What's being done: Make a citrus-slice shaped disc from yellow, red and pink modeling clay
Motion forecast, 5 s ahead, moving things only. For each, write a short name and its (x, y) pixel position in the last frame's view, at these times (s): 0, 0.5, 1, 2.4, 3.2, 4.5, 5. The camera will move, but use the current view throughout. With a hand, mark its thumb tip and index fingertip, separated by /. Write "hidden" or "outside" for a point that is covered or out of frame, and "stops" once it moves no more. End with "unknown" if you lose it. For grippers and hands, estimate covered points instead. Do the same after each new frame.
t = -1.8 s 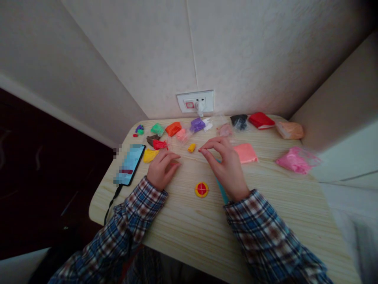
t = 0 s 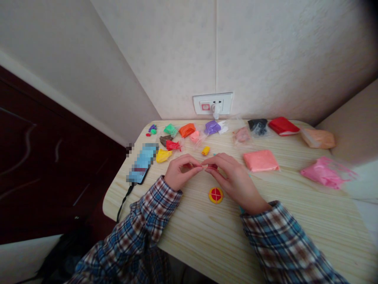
thin pink clay strip: (205, 166) (208, 172) (213, 195) (216, 195) (217, 195) (217, 195) hidden
small pink clay scrap: (200, 167) (197, 172) (188, 165) stops
left hand: (204, 168)/(201, 169) (197, 168)/(198, 174) (217, 200)/(210, 194) (215, 198)/(210, 199) (211, 199)/(210, 198) (214, 201)/(210, 196) (217, 202)/(211, 196)
right hand: (207, 169)/(202, 166) (214, 171)/(212, 172) (214, 193)/(214, 197) (224, 191)/(223, 194) (224, 188)/(223, 192) (223, 189)/(222, 193) (222, 190)/(219, 194)

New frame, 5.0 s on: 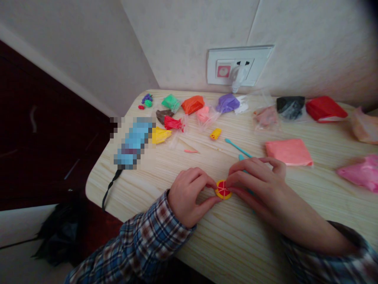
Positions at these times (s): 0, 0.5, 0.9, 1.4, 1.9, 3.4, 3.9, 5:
yellow and red clay citrus disc: (223, 189) (223, 190) (223, 190) (223, 190) (223, 191) (227, 191) (225, 197) (216, 193)
left hand: (223, 198)/(216, 190) (220, 196)/(215, 190) (217, 193)/(215, 189) (219, 194)/(215, 186) (218, 194)/(221, 183) (223, 205)/(217, 184) (222, 207)/(213, 187) (223, 196)/(214, 191)
right hand: (233, 185)/(227, 189) (230, 187)/(225, 192) (231, 187)/(225, 192) (235, 183)/(232, 186) (235, 184)/(229, 183) (233, 182)/(235, 190) (230, 186)/(233, 196) (223, 190)/(225, 196)

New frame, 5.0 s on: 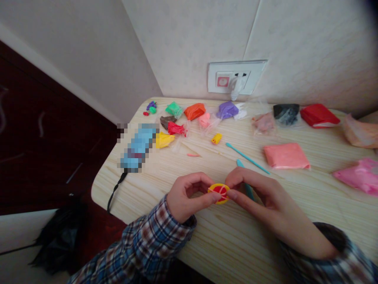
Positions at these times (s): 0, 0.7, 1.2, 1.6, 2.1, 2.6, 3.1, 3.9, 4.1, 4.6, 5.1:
yellow and red clay citrus disc: (219, 193) (227, 181) (227, 180) (230, 184) stops
teal plastic clay knife: (247, 189) (247, 189) (247, 189) (252, 176) (250, 171) (248, 179) (243, 178) (243, 178) (243, 177) (240, 176) (240, 180)
left hand: (226, 197)/(217, 192) (229, 202)/(228, 176) (227, 198)/(232, 177) (232, 194)/(232, 170) (224, 188)/(222, 168) (218, 188)/(226, 175) (214, 189)/(224, 180) (212, 188)/(222, 176) (212, 188)/(222, 177) (218, 183)/(219, 171) (219, 182)/(220, 179)
right hand: (225, 191)/(227, 197) (254, 170)/(249, 166) (248, 181)/(257, 183) (259, 175)/(259, 177) (254, 173)/(251, 177) (246, 174)/(242, 180) (239, 178)/(239, 179) (238, 178)/(238, 178) (241, 177)/(239, 178) (248, 176)/(245, 178) (247, 184)/(245, 183)

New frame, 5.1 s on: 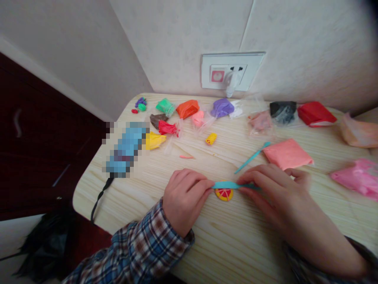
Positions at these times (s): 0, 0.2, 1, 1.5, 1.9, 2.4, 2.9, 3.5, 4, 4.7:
teal plastic clay knife: (236, 186) (236, 186) (237, 189) (238, 191) (239, 194) (239, 197) (241, 192) (238, 186) (236, 183) (240, 185)
left hand: (213, 187)/(214, 184) (213, 185)/(214, 188) (214, 192)/(217, 191) (213, 194)/(218, 194) (214, 196)/(217, 197) (214, 199)/(217, 200) (215, 196)/(219, 195) (216, 193)/(218, 193) (213, 187)/(215, 187) (215, 190)/(218, 190)
right hand: (243, 189)/(240, 187) (241, 187)/(241, 189) (245, 187)/(242, 191) (248, 189)/(243, 195) (247, 189)/(244, 198) (246, 191)/(245, 202) (250, 193)/(245, 194) (246, 187)/(241, 191) (242, 182)/(239, 187) (245, 183)/(240, 188)

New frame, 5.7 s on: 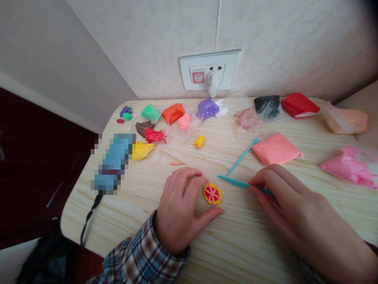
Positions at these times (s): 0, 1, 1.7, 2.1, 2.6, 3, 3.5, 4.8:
teal plastic clay knife: (245, 185) (242, 198) (241, 199) (240, 200) (240, 199) (243, 193) (243, 194) (250, 192)
left hand: (221, 207)/(208, 183) (210, 202)/(210, 183) (211, 202)/(211, 185) (211, 201)/(210, 184) (211, 202)/(211, 184) (219, 207)/(206, 185) (219, 208)/(209, 182) (225, 216)/(217, 186)
right hand: (254, 189)/(252, 195) (249, 204)/(254, 215) (249, 206)/(254, 216) (247, 207)/(253, 216) (245, 205)/(252, 214) (250, 201)/(258, 210) (250, 202)/(257, 209) (255, 200)/(261, 207)

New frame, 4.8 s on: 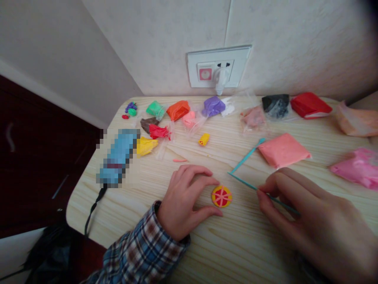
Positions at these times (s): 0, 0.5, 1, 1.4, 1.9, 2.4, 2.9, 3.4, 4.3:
teal plastic clay knife: (257, 189) (254, 189) (251, 179) (244, 175) stops
left hand: (228, 214)/(220, 184) (221, 203)/(220, 184) (196, 180)/(194, 164) (154, 153)/(148, 136) (182, 165)/(180, 156) (182, 160)/(179, 159) (185, 161)/(184, 156) (187, 164)/(185, 160) (191, 217)/(198, 182)
right hand: (260, 199)/(267, 206) (259, 196)/(265, 204) (252, 186)/(255, 186) (253, 181)/(250, 172) (231, 162)/(223, 161) (248, 161)/(239, 160) (238, 166)/(228, 163) (240, 165)/(229, 164) (238, 166)/(227, 166)

